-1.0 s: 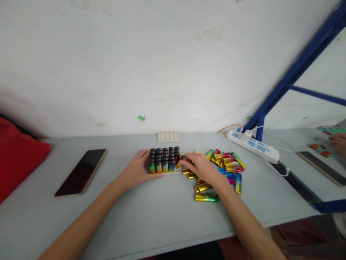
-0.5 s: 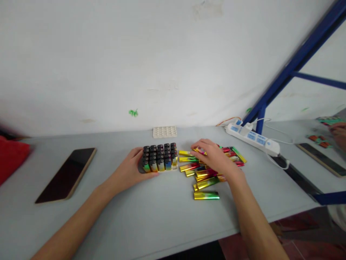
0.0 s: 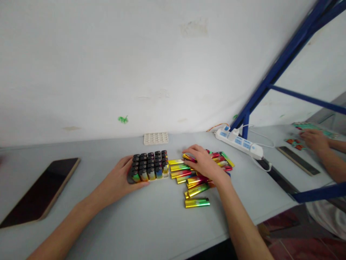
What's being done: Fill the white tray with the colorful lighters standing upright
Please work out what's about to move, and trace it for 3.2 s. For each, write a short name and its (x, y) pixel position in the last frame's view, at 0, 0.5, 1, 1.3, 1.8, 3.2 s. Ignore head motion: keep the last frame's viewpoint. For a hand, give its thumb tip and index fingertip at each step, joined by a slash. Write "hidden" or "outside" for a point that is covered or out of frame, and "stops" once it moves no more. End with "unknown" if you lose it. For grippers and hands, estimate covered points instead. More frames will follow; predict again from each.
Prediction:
yellow lighter: (176, 162) (176, 161) (181, 155) (177, 158) (175, 155) (175, 155)
green and gold lighter: (180, 168) (180, 168) (180, 168) (180, 168) (179, 163) (182, 159)
right hand: (185, 161)/(181, 155) (181, 159)/(179, 159) (181, 154)/(178, 153) (182, 159)/(180, 160) (184, 162)/(183, 161) (173, 153)/(179, 162)

